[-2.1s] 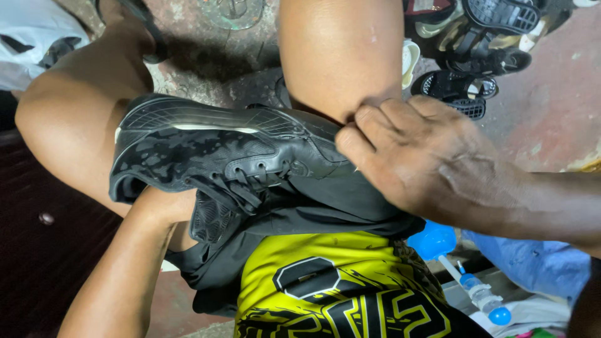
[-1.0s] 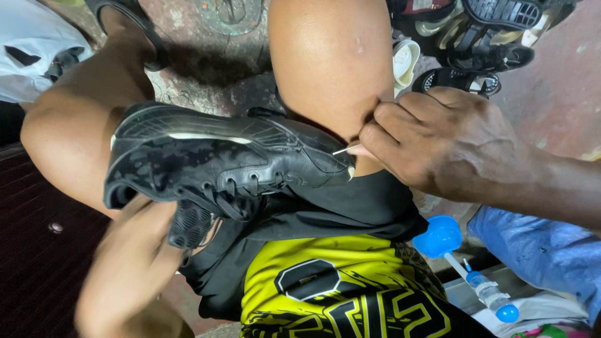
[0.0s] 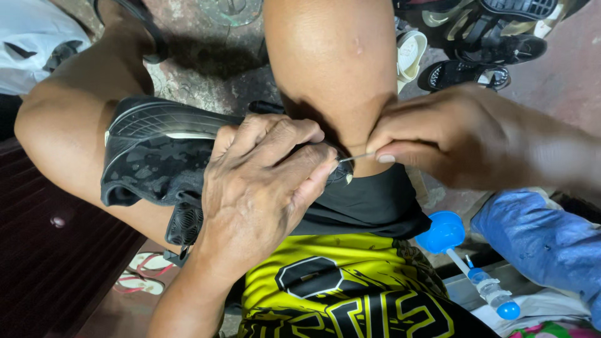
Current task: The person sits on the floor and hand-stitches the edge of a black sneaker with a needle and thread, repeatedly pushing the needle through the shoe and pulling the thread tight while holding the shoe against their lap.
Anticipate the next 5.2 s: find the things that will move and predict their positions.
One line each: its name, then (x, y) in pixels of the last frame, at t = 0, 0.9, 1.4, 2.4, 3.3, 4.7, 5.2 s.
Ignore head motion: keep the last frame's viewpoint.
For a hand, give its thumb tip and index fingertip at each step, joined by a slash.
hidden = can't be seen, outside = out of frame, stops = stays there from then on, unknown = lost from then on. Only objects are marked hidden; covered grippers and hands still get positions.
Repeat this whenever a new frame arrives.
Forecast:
black sneaker: (211, 155) (213, 158) (223, 158) (189, 167) (180, 176) (183, 168) (192, 172)
stitching awl needle: (366, 156) (413, 120) (414, 125) (387, 161) (381, 165) hidden (418, 178)
black thread: hidden (366, 142) (377, 137) hidden hidden (312, 155) (376, 167)
left hand: (327, 173)/(321, 154) (342, 191)/(334, 138) (368, 148)/(363, 135) (292, 139)/(295, 96) (288, 140)/(289, 109) (287, 158)/(304, 112) (312, 167)/(330, 119)
right hand: (398, 159)/(387, 154) (448, 119)/(446, 109) (439, 125)/(447, 114) (348, 147)/(352, 137) (357, 165)/(353, 150) (527, 110)/(473, 75) (393, 182)/(389, 187)

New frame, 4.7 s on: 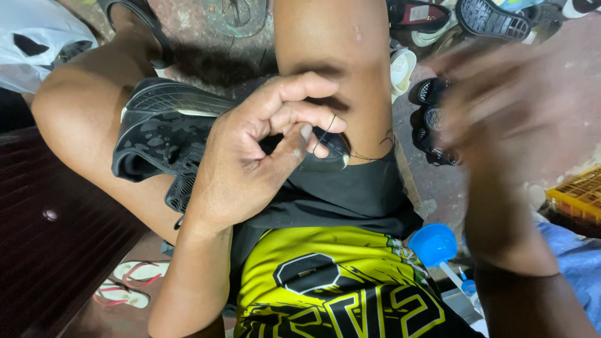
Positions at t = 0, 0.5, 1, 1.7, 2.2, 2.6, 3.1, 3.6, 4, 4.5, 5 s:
black sneaker: (211, 133) (220, 137) (224, 130) (233, 121) (233, 118) (225, 134) (216, 126) (212, 122) (221, 126) stops
stitching awl needle: hidden (422, 162) (391, 121) (380, 145) (387, 131) (374, 141) (370, 138) (359, 124) (364, 132) (367, 129) (362, 131)
black thread: (331, 127) (385, 145) (329, 131) (368, 145) (372, 115) (360, 142) (241, 159) (109, 179) hidden hidden hidden
left hand: (307, 130)/(325, 87) (329, 140)/(350, 90) (350, 175)/(352, 61) (347, 166)/(344, 47) (165, 216)/(176, 160) (201, 198)/(200, 180) (159, 200)/(125, 242) (2, 199)/outside (194, 191)/(194, 170) (191, 176)/(189, 134) (194, 203)/(184, 185)
right hand: (520, 85)/(472, 59) (399, 166)/(395, 171) (363, 118)/(366, 126) (391, 136)/(387, 114) (343, 168)/(348, 106) (329, 166)/(334, 116) (323, 161)/(329, 119) (315, 148)/(322, 101) (321, 155)/(325, 112) (327, 154)/(327, 107) (321, 156)/(323, 110)

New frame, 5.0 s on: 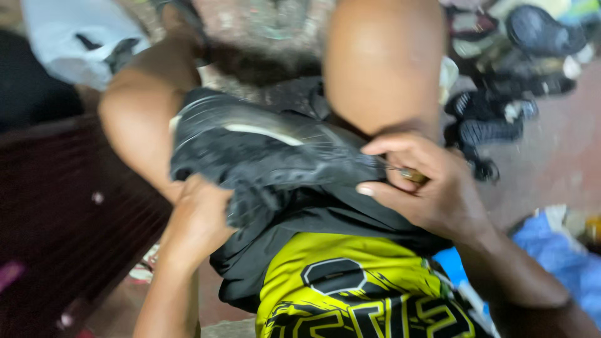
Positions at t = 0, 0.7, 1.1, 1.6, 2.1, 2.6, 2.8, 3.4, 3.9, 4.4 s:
black sneaker: (275, 152) (262, 151) (262, 149) (251, 156) (257, 150) (261, 148) (260, 148) (255, 149) (248, 147) (226, 119)
stitching awl needle: (408, 174) (386, 169) (384, 176) (412, 187) (438, 197) (441, 203) (419, 204) (494, 190) (426, 170) (307, 111)
black thread: hidden (205, 192) (125, 183) (159, 179) hidden hidden hidden (399, 184) (138, 163) (113, 161)
left hand: (245, 215)/(237, 198) (112, 207)/(96, 208) (59, 247)/(57, 234) (216, 198)/(217, 195) (227, 187)/(227, 175) (236, 170)/(233, 156) (230, 169)/(230, 160) (239, 191)/(234, 154) (224, 170)/(216, 146) (214, 157)/(210, 148)
right hand: (368, 191)/(374, 152) (354, 184)/(356, 139) (350, 192)/(358, 149) (345, 208)/(353, 172) (403, 234)/(398, 149) (407, 231)/(404, 154) (379, 235)/(408, 173) (475, 193)/(457, 205) (403, 174)/(399, 195) (270, 100)/(298, 123)

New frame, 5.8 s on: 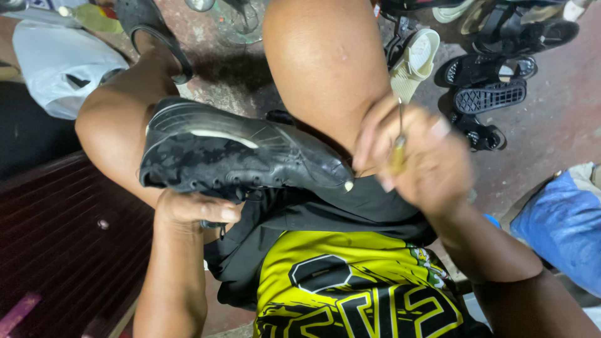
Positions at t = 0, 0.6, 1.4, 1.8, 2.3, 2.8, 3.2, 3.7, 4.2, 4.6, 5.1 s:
black sneaker: (242, 153) (243, 161) (238, 160) (236, 157) (231, 156) (241, 145) (229, 150) (195, 156) (229, 158) (229, 157) (201, 157)
stitching awl needle: (400, 141) (353, 176) (334, 177) (328, 176) (320, 173) (313, 166) (311, 169) (308, 173) (304, 178) (313, 172) (315, 169)
black thread: hidden hidden hidden hidden (128, 182) (128, 182) (128, 182) (128, 182) (151, 213) hidden hidden
left hand: (228, 211)/(236, 158) (229, 208)/(238, 155) (224, 199)/(245, 163) (221, 199)/(249, 174) (219, 205)/(250, 200) (220, 218)/(244, 229) (228, 222)/(256, 180) (214, 231)/(238, 164) (101, 231)/(119, 238) (190, 234)/(169, 213) (88, 263)/(107, 246)
right hand: (439, 130)/(391, 156) (372, 183)/(361, 171) (372, 192)/(346, 173) (368, 192)/(340, 171) (366, 198)/(330, 172) (353, 192)/(322, 167) (354, 198)/(326, 165) (333, 192)/(323, 179) (326, 196)/(329, 178) (346, 198)/(342, 169) (346, 204)/(335, 166)

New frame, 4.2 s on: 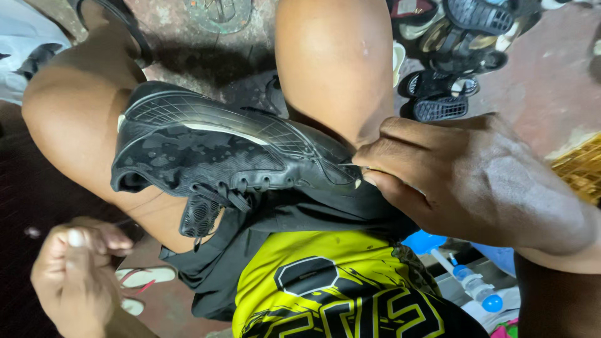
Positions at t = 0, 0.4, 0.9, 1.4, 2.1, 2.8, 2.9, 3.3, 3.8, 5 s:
black sneaker: (233, 150) (233, 150) (248, 143) (233, 148) (234, 152) (232, 154) (232, 153) (236, 152) (248, 146) (238, 149)
stitching awl needle: (351, 165) (365, 159) (357, 158) (353, 163) (348, 153) hidden hidden hidden (363, 152) (361, 158)
left hand: (88, 228)/(110, 235) (192, 230)/(169, 207) (101, 260)/(122, 239) (218, 201)/(211, 184) (226, 182)/(227, 171) (222, 176)/(224, 167) (222, 176)/(225, 166) (228, 170)/(229, 161) (177, 187)/(170, 180) (346, 165)/(341, 158)
right hand: (374, 181)/(375, 166) (395, 182)/(393, 156) (387, 189)/(376, 155) (404, 187)/(370, 153) (404, 173)/(385, 156) (378, 154)/(377, 143) (377, 156)/(373, 143) (360, 155)/(403, 134) (403, 151)/(389, 139) (403, 157)/(388, 152)

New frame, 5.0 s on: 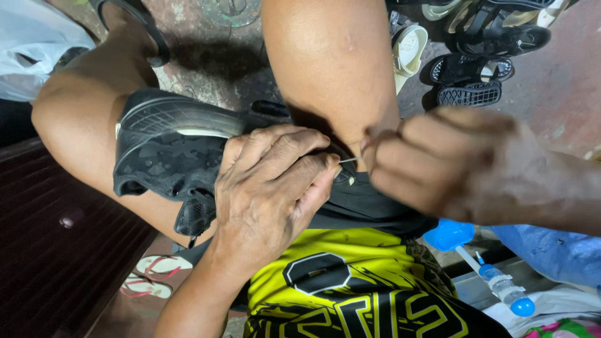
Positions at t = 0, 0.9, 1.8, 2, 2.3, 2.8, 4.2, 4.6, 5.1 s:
black sneaker: (221, 155) (209, 153) (214, 155) (218, 157) (231, 161) (244, 157) (227, 162) (224, 150) (221, 138)
stitching awl needle: (353, 160) (343, 162) (390, 134) (397, 129) (403, 138) (408, 124) (457, 154) hidden hidden
black thread: hidden hidden (345, 155) (343, 155) (362, 155) (371, 139) (385, 172) (374, 172) (359, 173)
left hand: (333, 169)/(326, 161) (322, 168)/(314, 160) (324, 175)/(316, 156) (336, 185)/(325, 142) (361, 188)/(350, 140) (361, 152)/(360, 140) (335, 182)/(355, 118) (356, 185)/(361, 69) (367, 182)/(342, 53)
right hand: (398, 159)/(381, 154) (383, 176)/(367, 153) (443, 134)/(415, 124) (422, 128)/(418, 120) (434, 144)/(431, 134) (443, 130)/(441, 116) (435, 175)/(435, 170) (341, 157)/(350, 150) (436, 145)/(419, 121)

